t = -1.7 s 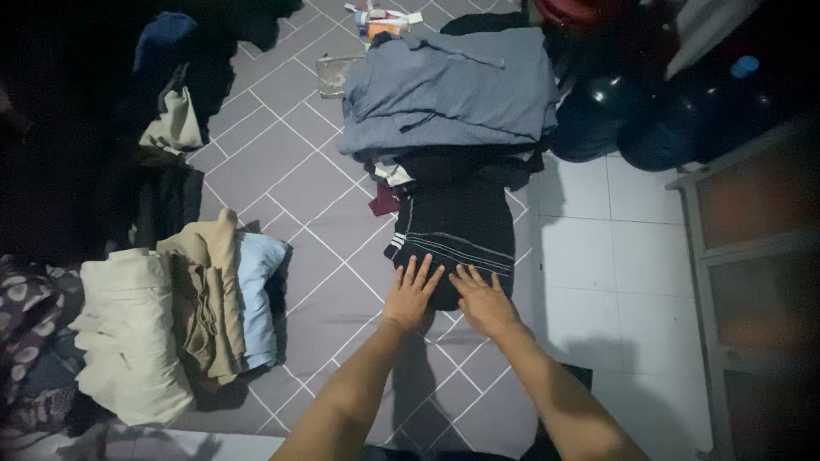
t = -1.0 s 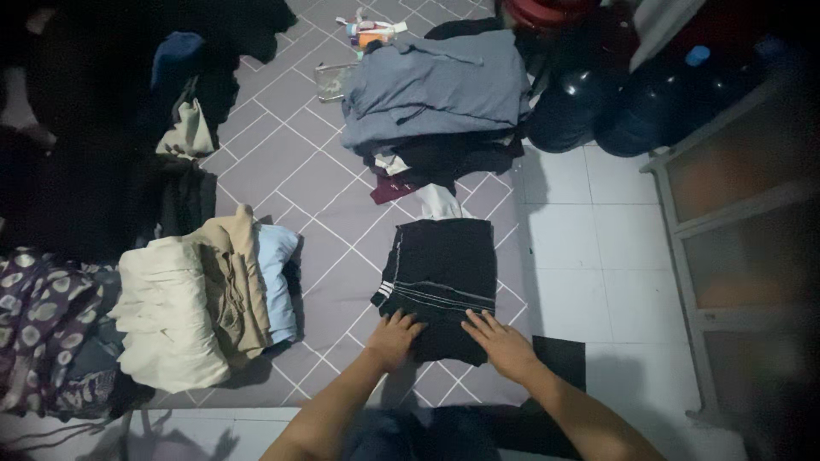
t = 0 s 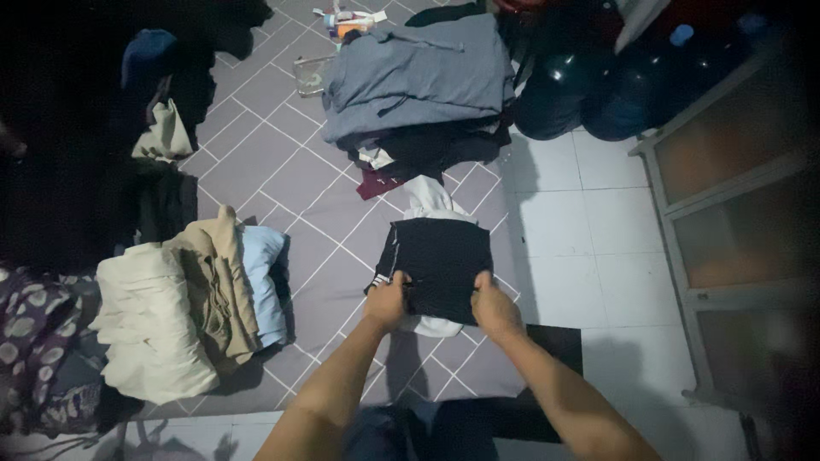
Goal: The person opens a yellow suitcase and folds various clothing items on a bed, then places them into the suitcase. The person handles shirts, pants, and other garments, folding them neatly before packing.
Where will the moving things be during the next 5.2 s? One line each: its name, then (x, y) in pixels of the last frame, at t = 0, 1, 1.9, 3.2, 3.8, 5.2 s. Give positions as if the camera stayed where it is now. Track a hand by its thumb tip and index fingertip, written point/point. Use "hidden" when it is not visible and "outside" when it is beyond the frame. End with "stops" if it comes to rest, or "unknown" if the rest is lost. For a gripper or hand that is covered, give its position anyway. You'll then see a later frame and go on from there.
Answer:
black shorts with white stitching: (437, 269) (441, 260) (421, 255) outside outside outside
left hand: (398, 296)/(404, 282) (407, 279)/(417, 254) (412, 270)/(411, 242) outside outside (137, 372)/(92, 345)
right hand: (474, 293)/(480, 282) (462, 289)/(460, 276) (438, 285)/(442, 249) (20, 457)/(18, 455) outside (137, 335)/(94, 313)

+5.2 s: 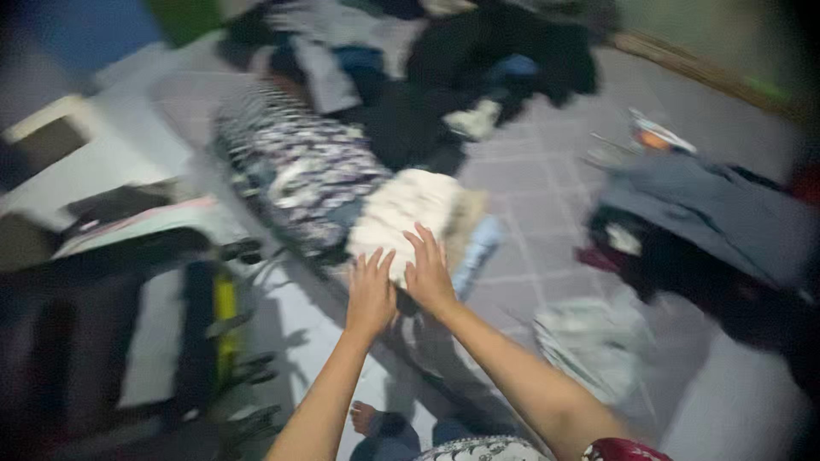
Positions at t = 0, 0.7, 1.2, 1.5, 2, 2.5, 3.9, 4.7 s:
white shorts: (592, 346) (571, 337) (597, 336) (620, 338) (571, 326) (597, 296) (611, 276) (634, 255)
left hand: (391, 288)/(390, 252) (507, 380)/(529, 353) (552, 319)/(550, 312) (582, 266)/(583, 264) (612, 287)/(609, 283) (510, 233)/(522, 224) (512, 165)/(506, 157) (517, 171)/(540, 148)
right hand: (411, 267)/(409, 236) (550, 398)/(571, 374) (617, 349)/(624, 344) (658, 313)/(661, 309) (603, 296)/(622, 276) (714, 271)/(719, 265) (767, 325)/(767, 305) outside

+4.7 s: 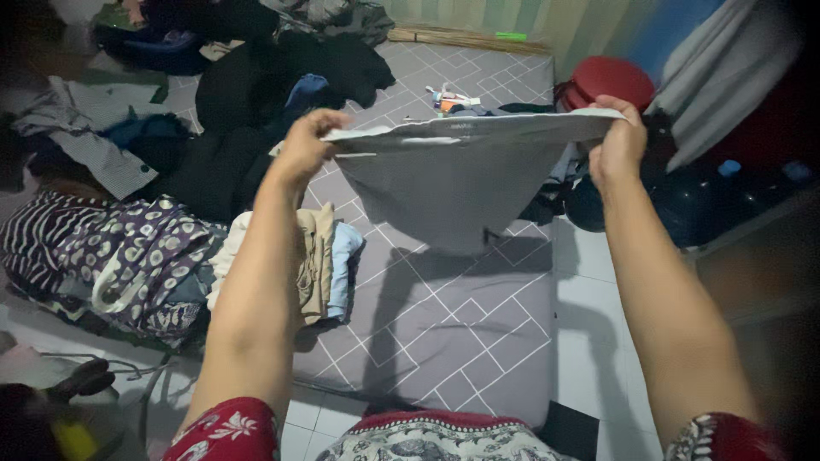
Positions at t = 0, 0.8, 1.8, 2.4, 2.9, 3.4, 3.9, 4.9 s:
white shorts: (459, 177) (454, 212) (473, 306) (470, 301) (451, 296) (441, 307) (441, 308) (420, 290)
left hand: (340, 152)/(346, 122) (336, 163)/(355, 148) (393, 264)/(397, 270) (453, 354)/(468, 325) (458, 320)/(456, 306) (500, 355)/(474, 329) (449, 355)/(447, 349) (428, 334)/(427, 310)
right hand: (607, 113)/(603, 99) (583, 186)/(578, 166) (580, 295)/(571, 293) (520, 340)/(544, 343) (469, 326)/(475, 314) (499, 302)/(469, 295) (477, 309)/(473, 307) (434, 296)/(429, 286)

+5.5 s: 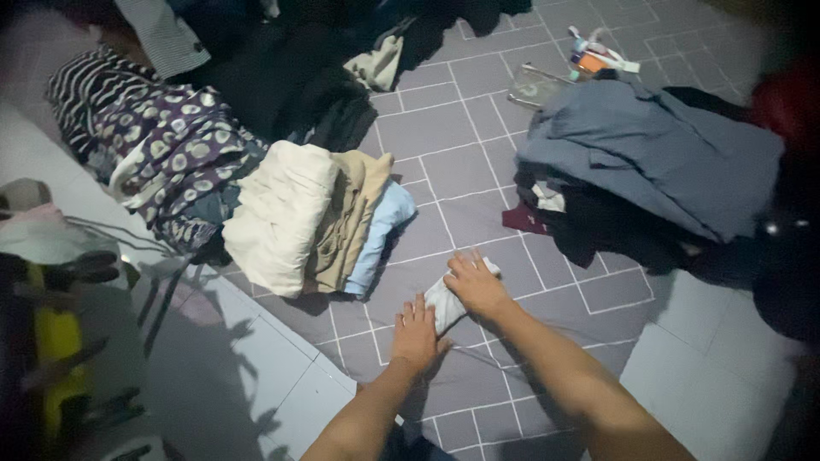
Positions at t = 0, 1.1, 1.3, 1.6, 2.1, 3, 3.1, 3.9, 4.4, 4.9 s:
white shorts: (454, 295) (119, 422) (12, 459) outside outside outside outside hidden hidden hidden
blue-gray garment: (648, 156) (648, 156) (648, 156) (648, 156) (648, 156) (648, 156) (648, 156) (648, 156) (537, 164) (541, 161)
left hand: (444, 339)/(430, 304) outside outside outside outside outside outside (375, 226)/(383, 190) (445, 230)/(460, 191) (482, 228)/(496, 174)
right hand: (462, 293)/(450, 280) (175, 383)/(136, 374) (78, 419)/(28, 409) (4, 415)/outside outside (24, 346)/outside (38, 333)/(5, 309) (397, 231)/(403, 196) (591, 193)/(624, 198) (582, 169)/(585, 163)

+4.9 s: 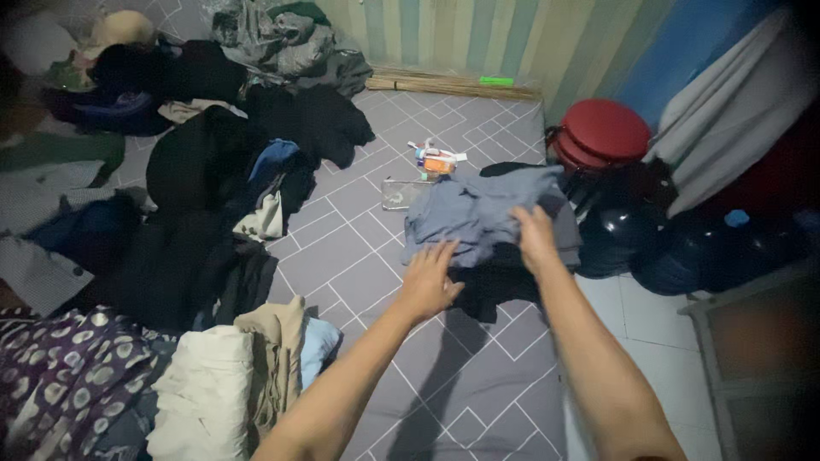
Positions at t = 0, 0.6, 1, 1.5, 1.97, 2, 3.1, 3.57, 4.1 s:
blue-gray garment: (484, 218) (454, 384) (449, 355) (443, 426) (442, 411) (442, 411) (435, 398) (430, 386) (430, 389)
left hand: (462, 288)/(454, 239) (423, 294)/(440, 270) (402, 320)/(410, 316) outside outside/(410, 435) outside/(417, 435) outside/(426, 440) (421, 442)/(418, 407) (403, 414)/(409, 393)
right hand: (514, 211)/(513, 206) (481, 327)/(488, 282) (497, 342)/(497, 312) outside (469, 455)/(477, 447) (469, 456)/(479, 448) (462, 444)/(460, 432) (453, 433)/(445, 409) (445, 437)/(438, 402)

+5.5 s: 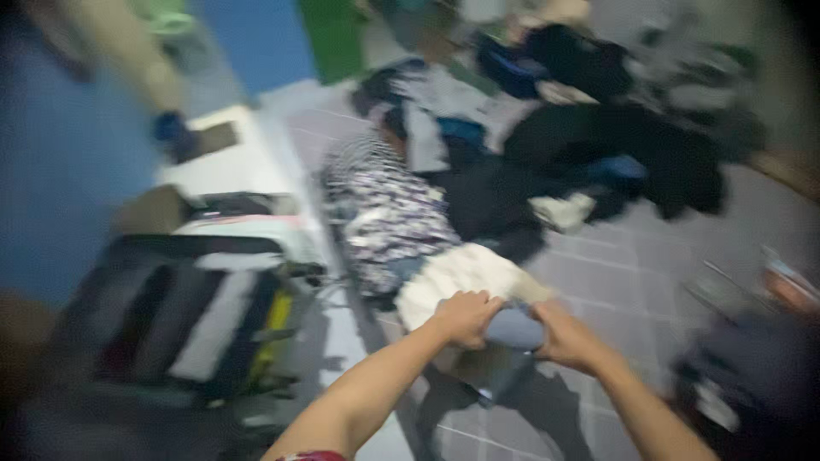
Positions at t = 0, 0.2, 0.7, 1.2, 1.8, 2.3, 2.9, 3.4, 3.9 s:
blue-gray garment: (514, 329) (410, 269) (149, 268) (83, 253) (109, 263) (101, 259) (107, 248) (107, 248) hidden
left hand: (483, 340)/(503, 308) (403, 285)/(413, 246) (192, 288)/(178, 256) (114, 292)/(85, 268) (124, 304)/(112, 294) (134, 294)/(107, 282) (254, 228)/(234, 193) (457, 253)/(461, 212) (625, 376)/(669, 328)
right hand: (534, 358)/(526, 310) (453, 285)/(443, 249) (240, 256)/(214, 235) (137, 243)/(114, 245) (153, 253)/(130, 260) (163, 251)/(133, 241) (260, 223)/(236, 187) (462, 242)/(466, 207) (672, 359)/(695, 335)

